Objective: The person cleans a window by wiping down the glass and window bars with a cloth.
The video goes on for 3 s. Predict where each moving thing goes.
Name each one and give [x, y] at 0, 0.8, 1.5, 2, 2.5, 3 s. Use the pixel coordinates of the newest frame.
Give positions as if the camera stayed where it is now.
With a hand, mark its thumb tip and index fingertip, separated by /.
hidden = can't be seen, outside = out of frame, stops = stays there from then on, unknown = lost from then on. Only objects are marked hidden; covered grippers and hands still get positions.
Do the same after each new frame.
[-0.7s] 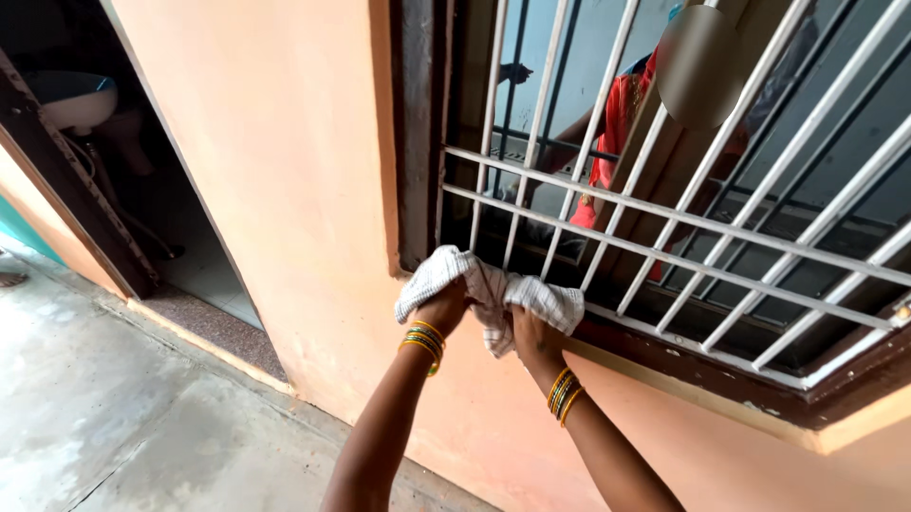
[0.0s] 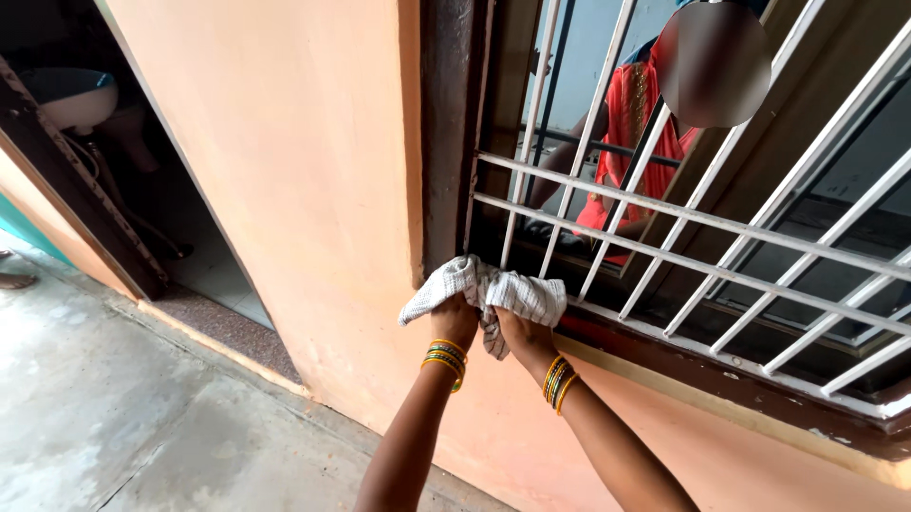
white striped cloth: [487, 290] [537, 305] [773, 373] [764, 157] [730, 181] [673, 253]
left hand: [476, 303]/[467, 278] [531, 317]/[523, 303] [741, 395]/[731, 379] [721, 210]/[715, 176] [705, 221]/[693, 194] [648, 277]/[643, 244]
right hand: [497, 296]/[500, 295] [555, 319]/[553, 317] [802, 394]/[816, 387] [781, 205]/[818, 191] [734, 213]/[778, 195] [685, 287]/[709, 267]

